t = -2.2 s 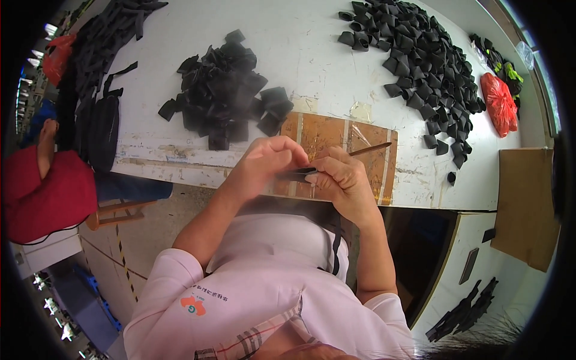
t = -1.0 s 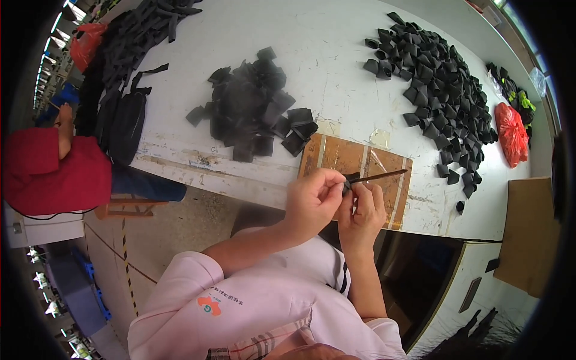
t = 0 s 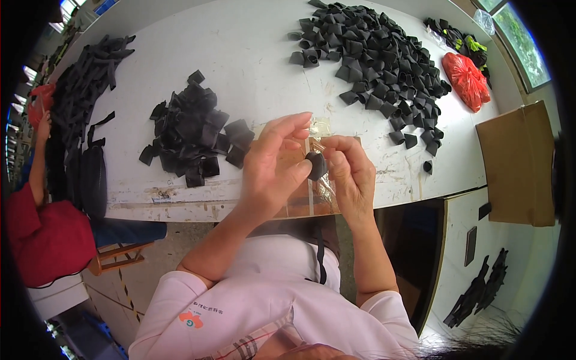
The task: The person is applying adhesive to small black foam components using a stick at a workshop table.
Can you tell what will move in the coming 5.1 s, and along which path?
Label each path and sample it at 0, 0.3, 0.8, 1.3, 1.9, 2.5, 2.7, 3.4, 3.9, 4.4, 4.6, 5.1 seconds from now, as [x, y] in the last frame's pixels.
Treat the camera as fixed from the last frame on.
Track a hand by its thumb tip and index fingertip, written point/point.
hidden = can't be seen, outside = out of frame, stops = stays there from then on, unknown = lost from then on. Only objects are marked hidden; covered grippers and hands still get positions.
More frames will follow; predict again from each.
small black foam piece: [315, 166] [305, 154] [307, 164] hidden hidden hidden hidden hidden hidden hidden hidden hidden
small black foam piece: hidden hidden hidden hidden [278, 179] [279, 201] [274, 192] [281, 173] [302, 194] [310, 167] [320, 167] [302, 154]
left hand: [314, 157]/[315, 133] [288, 144]/[296, 140] [284, 157]/[287, 155] [257, 133]/[252, 131] [270, 193]/[265, 182] [267, 189]/[267, 192] [267, 191]/[266, 192] [275, 180]/[274, 173] [285, 190]/[286, 180] [297, 156]/[306, 144] [316, 160]/[321, 138] [276, 144]/[283, 140]
right hand: [327, 158]/[327, 150] [308, 176]/[323, 155] [315, 169]/[320, 161] [347, 155]/[336, 155] [284, 169]/[277, 175] [278, 190]/[279, 180] [277, 191]/[285, 177] [289, 189]/[289, 177] [313, 189]/[312, 197] [325, 147]/[319, 165] [330, 149]/[325, 150] [316, 167]/[327, 153]

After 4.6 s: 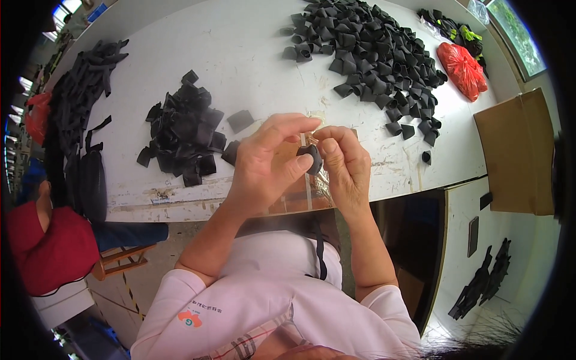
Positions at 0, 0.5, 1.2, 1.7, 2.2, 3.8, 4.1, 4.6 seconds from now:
small black foam piece: [311, 159] [291, 147] [307, 151] [296, 157] [296, 150] hidden hidden hidden
small black foam piece: [240, 121] [240, 121] [240, 121] [240, 121] [240, 121] [301, 206] [300, 191] [310, 190]
left hand: [306, 152]/[310, 130] [264, 138]/[271, 134] [286, 148]/[284, 140] [275, 154]/[273, 146] [300, 153]/[306, 145] [288, 199]/[292, 194] [303, 202]/[297, 199] [298, 191]/[299, 178]
right hand: [321, 141]/[317, 143] [306, 160]/[316, 144] [309, 160]/[316, 135] [299, 165]/[307, 153] [309, 161]/[312, 152] [308, 183]/[301, 186] [305, 199]/[311, 193] [315, 188]/[318, 184]

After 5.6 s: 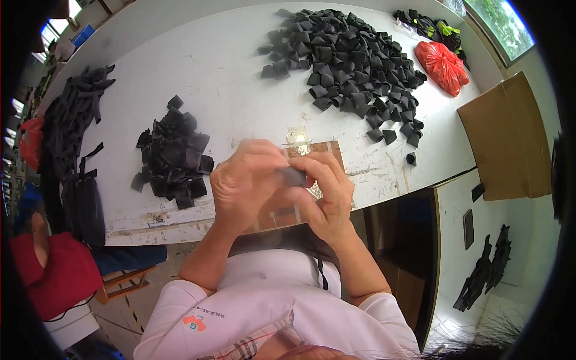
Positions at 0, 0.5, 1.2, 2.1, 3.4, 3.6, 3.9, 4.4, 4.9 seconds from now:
small black foam piece: [292, 176] [274, 175] hidden hidden hidden hidden hidden hidden hidden
small black foam piece: [221, 172] [221, 172] [222, 170] [235, 186] [264, 193] [273, 199] [279, 202] [285, 174] [271, 167]
left hand: [277, 171]/[282, 163] [255, 176]/[254, 166] [226, 174]/[210, 161] [233, 194]/[241, 192] [256, 203]/[255, 197] [258, 207]/[258, 193] [270, 198]/[269, 183] [272, 170]/[270, 146] [247, 164]/[255, 154]
right hand: [283, 190]/[298, 158] [287, 180]/[292, 171] [359, 139]/[340, 144] [248, 188]/[246, 192] [271, 200]/[274, 195] [281, 199]/[284, 197] [291, 193]/[290, 205] [294, 160]/[292, 176] [280, 182]/[291, 167]

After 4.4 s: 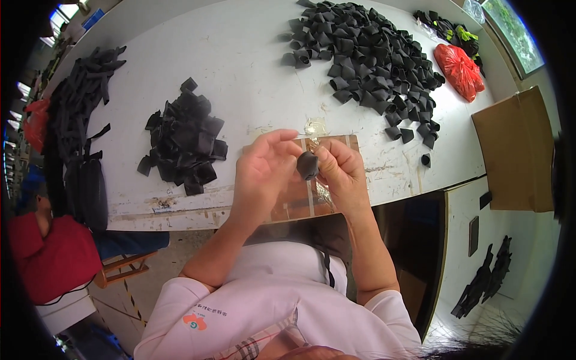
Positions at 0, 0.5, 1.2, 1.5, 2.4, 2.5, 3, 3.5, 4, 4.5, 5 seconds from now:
small black foam piece: [308, 165] [295, 157] [384, 106] hidden hidden hidden hidden hidden hidden hidden hidden
small black foam piece: hidden hidden hidden hidden [244, 112] [245, 110] [281, 177] [301, 192] [311, 172] [312, 159] [303, 159]
left hand: [294, 160]/[292, 134] [270, 151]/[279, 142] [271, 160]/[270, 154] [216, 143]/[211, 137] [240, 125]/[241, 122] [243, 124]/[243, 123] [282, 184]/[278, 187] [290, 191]/[289, 176] [283, 166]/[297, 144] [311, 163]/[316, 148] [277, 149]/[290, 141]
right hand: [317, 151]/[313, 167] [302, 173]/[315, 158] [378, 121]/[364, 122] [324, 157]/[319, 161] [317, 177]/[317, 179] [319, 178]/[319, 180] [278, 194]/[289, 183] [308, 187]/[309, 184] [328, 139]/[322, 162] [308, 172]/[324, 148] [310, 168]/[318, 165]

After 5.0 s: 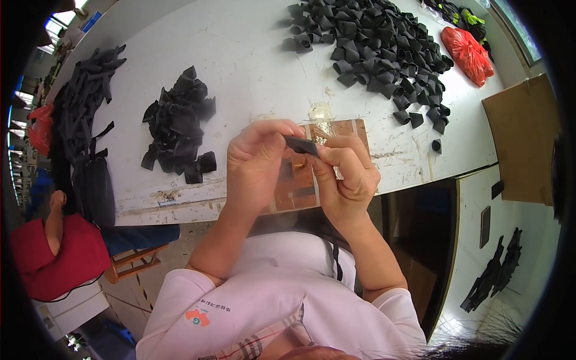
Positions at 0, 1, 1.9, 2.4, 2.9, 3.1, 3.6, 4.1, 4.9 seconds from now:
small black foam piece: [301, 145] [384, 38] hidden hidden hidden hidden hidden hidden hidden
small black foam piece: hidden [257, 143] [264, 158] [264, 164] [286, 182] [301, 184] [307, 149] [294, 145] [404, 41]
left hand: [273, 135]/[286, 126] [262, 150]/[257, 135] [244, 156]/[250, 153] [258, 171]/[258, 166] [273, 188]/[276, 171] [284, 176]/[286, 165] [300, 141]/[296, 112] [260, 138]/[275, 131] [285, 129]/[286, 121]
right hand: [310, 154]/[319, 151] [381, 91]/[368, 91] [271, 152]/[271, 159] [265, 172]/[269, 160] [293, 180]/[293, 182] [312, 172]/[308, 187] [319, 132]/[314, 143] [305, 157]/[317, 143] [389, 82]/[366, 93]

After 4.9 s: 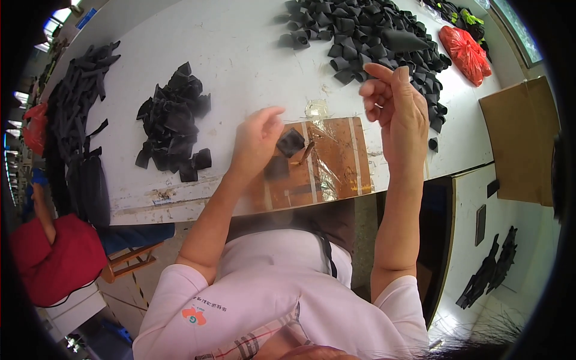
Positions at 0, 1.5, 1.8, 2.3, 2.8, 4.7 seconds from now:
small black foam piece: [291, 142] [283, 161] [284, 165] [301, 178] [304, 149] hidden
small black foam piece: [276, 167] [276, 167] [276, 167] hidden hidden [293, 175]
left hand: [280, 127]/[282, 119] [275, 171]/[272, 168] [278, 174]/[278, 175] [288, 171]/[288, 161] [292, 143]/[287, 109] [281, 183]/[283, 178]
right hand: [388, 81]/[364, 92] [289, 174]/[296, 169] [289, 177]/[292, 172] [315, 170]/[312, 183] [319, 130]/[315, 135] [297, 173]/[291, 177]

